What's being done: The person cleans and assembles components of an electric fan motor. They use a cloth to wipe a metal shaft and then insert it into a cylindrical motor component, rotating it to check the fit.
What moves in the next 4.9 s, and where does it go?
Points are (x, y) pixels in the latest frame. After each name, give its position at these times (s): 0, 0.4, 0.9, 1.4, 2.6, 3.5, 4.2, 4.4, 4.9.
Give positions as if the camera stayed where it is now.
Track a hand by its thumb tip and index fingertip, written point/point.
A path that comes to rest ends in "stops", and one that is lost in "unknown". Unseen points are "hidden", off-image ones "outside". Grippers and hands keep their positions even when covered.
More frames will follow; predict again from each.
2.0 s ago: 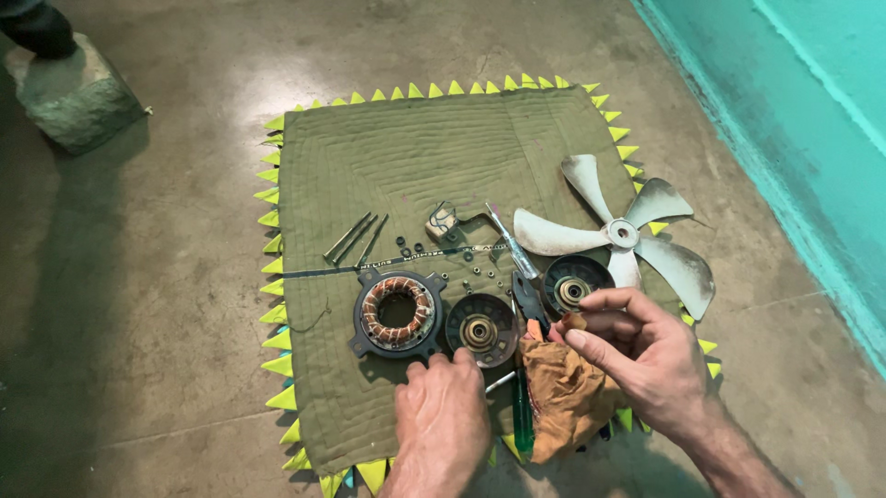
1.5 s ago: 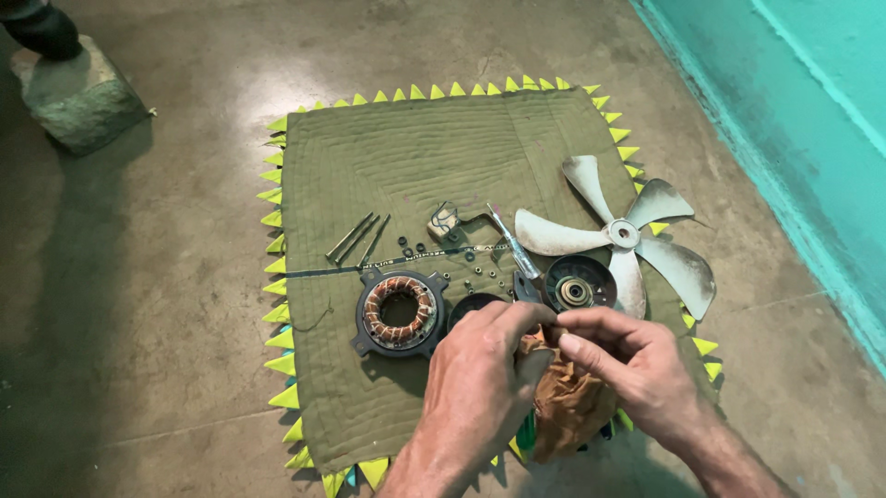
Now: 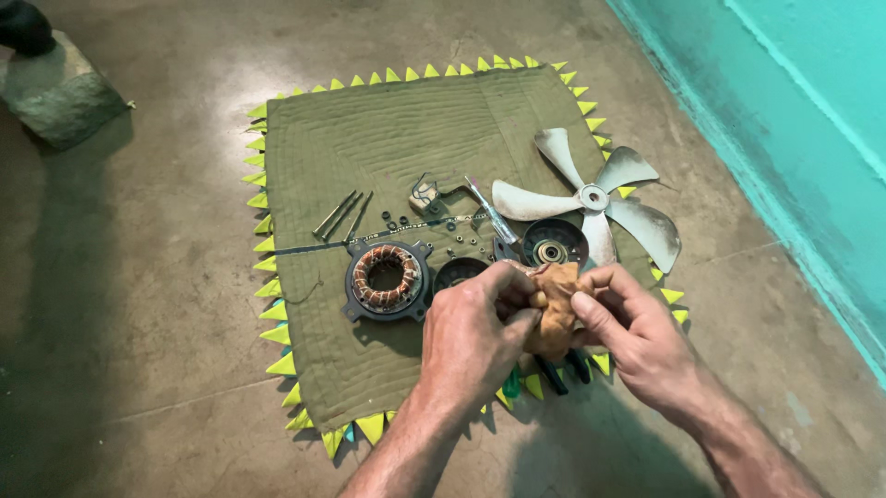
orange-brown cleaning cloth: (555, 310) (549, 322) (557, 335) (552, 332) (567, 316) (558, 321) (557, 332) (559, 331) (557, 323)
left hand: (532, 313)/(528, 292) (533, 320)/(537, 292) (536, 319)/(538, 292) (533, 320)/(534, 295) (540, 317)/(532, 294) (538, 313)/(528, 285) (542, 316)/(535, 295) (544, 314)/(538, 289) (543, 311)/(533, 274)
right hand: (578, 299)/(570, 297) (558, 321)/(558, 311) (556, 306)/(550, 289) (556, 313)/(542, 282) (602, 278)/(572, 270) (586, 289)/(560, 280) (562, 306)/(557, 284) (566, 298)/(554, 280) (554, 310)/(554, 284)

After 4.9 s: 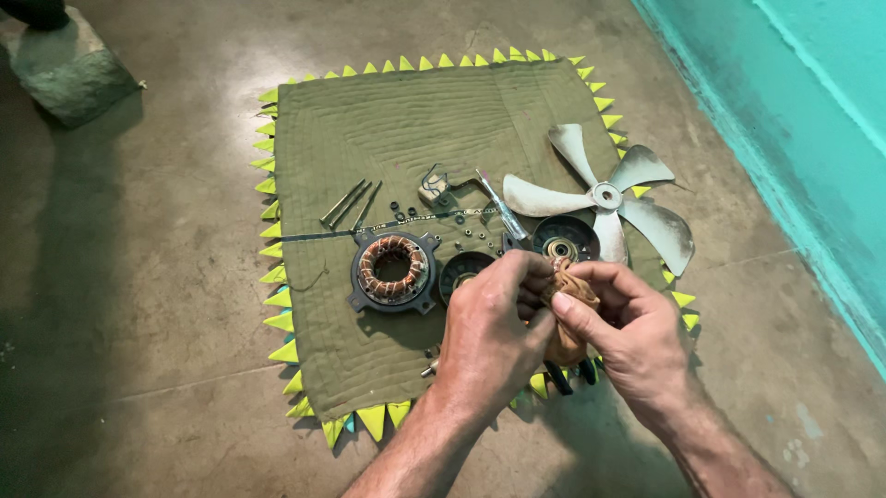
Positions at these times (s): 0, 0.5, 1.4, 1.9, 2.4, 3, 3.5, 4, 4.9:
orange-brown cleaning cloth: (569, 318) (577, 322) (562, 297) (560, 303) (557, 292) (553, 309) (564, 300) (552, 311) (560, 325)
small brownish-yellow bushing: hidden hidden hidden hidden hidden hidden hidden (612, 258) (564, 283)
left hand: (556, 305)/(547, 267) (556, 306)/(550, 271) (551, 296)/(538, 258) (562, 300)/(546, 251) (542, 310)/(543, 241) (539, 302)/(532, 251) (539, 304)/(533, 289) (519, 284)/(515, 268) (560, 301)/(559, 267)
right hand: (566, 305)/(566, 278) (573, 295)/(570, 280) (586, 290)/(567, 266) (579, 290)/(565, 278) (585, 290)/(575, 275) (579, 291)/(573, 278) (607, 272)/(581, 274) (620, 267)/(611, 256) (579, 296)/(572, 277)

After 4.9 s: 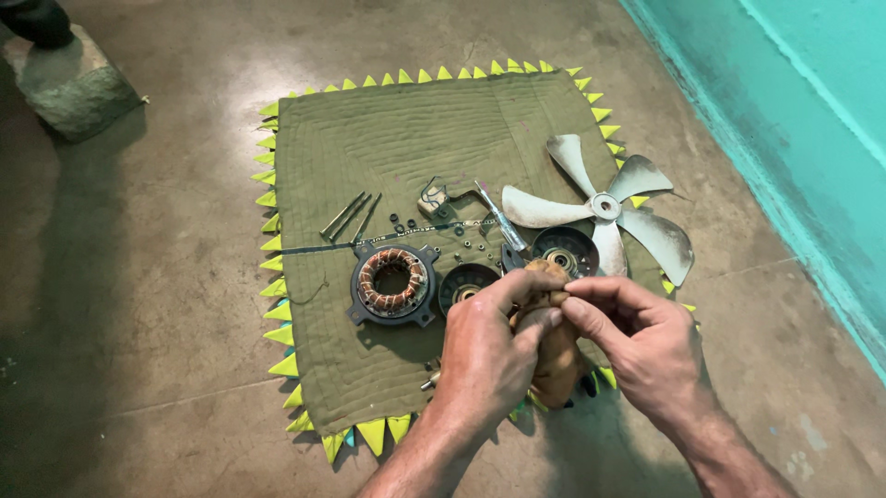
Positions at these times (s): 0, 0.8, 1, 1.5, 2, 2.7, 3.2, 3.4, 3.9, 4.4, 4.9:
orange-brown cleaning cloth: (555, 339) (577, 300) (575, 322) (579, 333) (596, 321) (601, 331) (614, 311) (616, 311) (577, 331) (592, 338) (592, 338)
small brownish-yellow bushing: (559, 296) hidden hidden hidden (555, 291) (562, 300) (559, 290) (556, 289) (553, 286) (530, 275) (541, 301)
left hand: (555, 315)/(554, 281) (543, 304)/(538, 280) (551, 311)/(544, 286) (550, 316)/(549, 292) (553, 309)/(554, 288) (557, 320)/(555, 289) (556, 303)/(564, 283) (550, 297)/(561, 280) (538, 294)/(557, 282) (521, 282)/(536, 276) (540, 304)/(542, 306)
right hand: (575, 309)/(568, 289) (605, 301)/(595, 260) (577, 311)/(570, 278) (583, 305)/(565, 286) (605, 292)/(605, 269) (580, 313)/(576, 289) (610, 293)/(611, 268) (606, 292)/(606, 267) (578, 329)/(573, 299) (566, 338)/(570, 305) (553, 327)/(551, 288)

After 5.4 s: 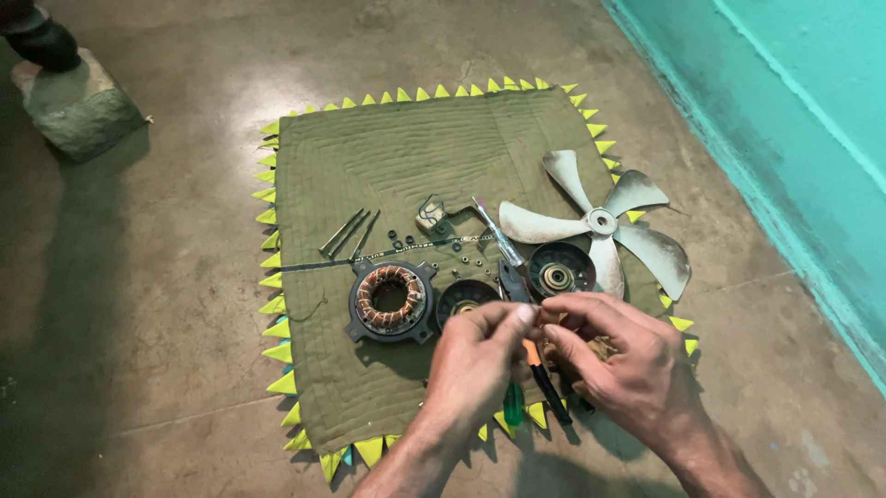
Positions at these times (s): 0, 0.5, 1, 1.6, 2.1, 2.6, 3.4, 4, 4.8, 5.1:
small brownish-yellow bushing: (537, 315) (538, 313) (535, 314) (533, 311) (527, 306) (520, 294) (473, 251) (449, 244) (432, 248) (433, 248)
left hand: (527, 310)/(537, 320) (440, 267)/(444, 264) (439, 261)/(444, 263) (455, 277)/(451, 269) (479, 302)/(476, 298) (475, 305)/(473, 297) (467, 300)/(465, 293) (447, 294)/(424, 270) (455, 302)/(449, 290) (452, 306)/(449, 291)
right hand: (555, 332)/(552, 299) (553, 327)/(553, 302) (545, 331)/(545, 307) (540, 329)/(537, 303) (536, 324)/(531, 300) (526, 309)/(523, 289) (480, 263)/(477, 241) (452, 252)/(450, 232) (431, 250)/(434, 237) (441, 249)/(441, 230)

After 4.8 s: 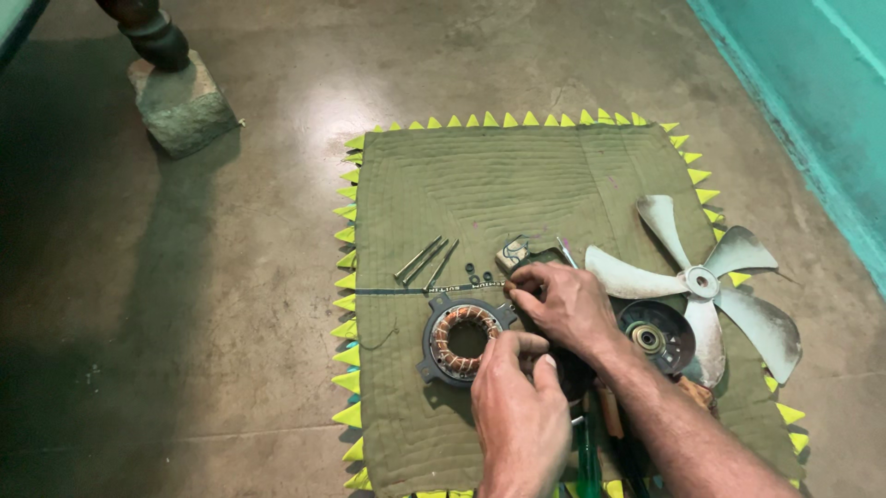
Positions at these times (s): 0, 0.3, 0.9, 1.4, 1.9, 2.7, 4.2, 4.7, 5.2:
orange-brown cleaning cloth: (695, 396) (695, 396) (695, 396) (695, 396) (695, 396) (695, 396) (681, 430) (672, 404) (702, 384)
cylindrical rotor with metal shaft: (576, 421) (576, 421) (576, 421) (576, 421) (554, 452) (578, 453) (587, 365) (592, 363) (601, 374)
left hand: (546, 362)/(538, 346) (542, 365)/(538, 347) (546, 358)/(546, 349) (563, 387)/(558, 375) (532, 450)/(519, 415) (568, 468)/(542, 420) (607, 386)/(566, 333) (601, 401)/(577, 328) (611, 409)/(582, 337)
right hand: (513, 293)/(516, 278) (525, 295)/(526, 273) (566, 352)/(563, 329) (599, 421)/(599, 393) (594, 465)/(592, 427) (615, 443)/(616, 397) (694, 452)/(702, 402) (700, 398)/(701, 384) (738, 377)/(728, 338)

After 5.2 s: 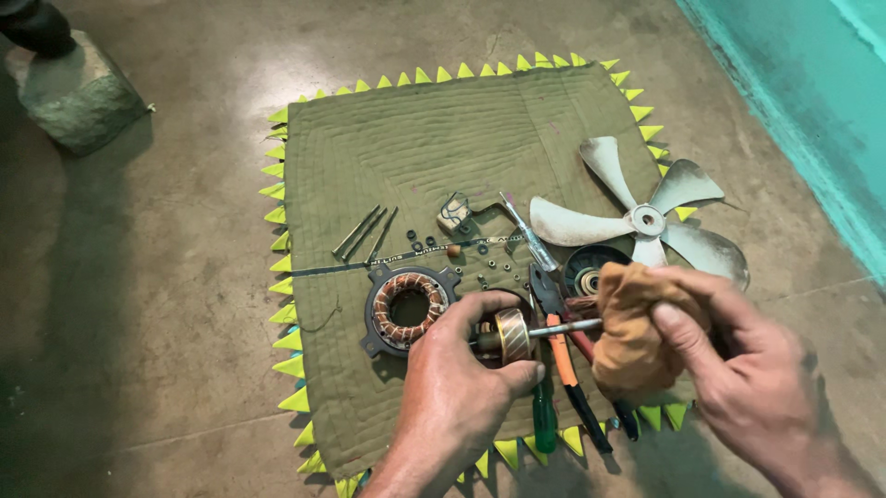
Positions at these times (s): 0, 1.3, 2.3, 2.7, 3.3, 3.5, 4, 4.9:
orange-brown cleaning cloth: (640, 332) (573, 320) (577, 369) (579, 365) (604, 421) (616, 421) (639, 367) (614, 412)
cylindrical rotor with metal shaft: (512, 336) (537, 351) (543, 350) (541, 349) (545, 351) (554, 351) (522, 338) (536, 345)
left hand: (539, 370)/(511, 300) (563, 392)/(539, 321) (565, 397)/(540, 325) (564, 393)/(537, 319) (565, 394)/(546, 326) (577, 401)/(550, 325) (554, 372)/(520, 302) (557, 341)/(537, 348)
right hand: (667, 321)/(658, 283) (571, 369)/(565, 329) (580, 371)/(568, 337) (583, 378)/(574, 337) (584, 362)/(576, 345) (596, 343)/(591, 348) (673, 321)/(627, 298) (608, 340)/(612, 328)

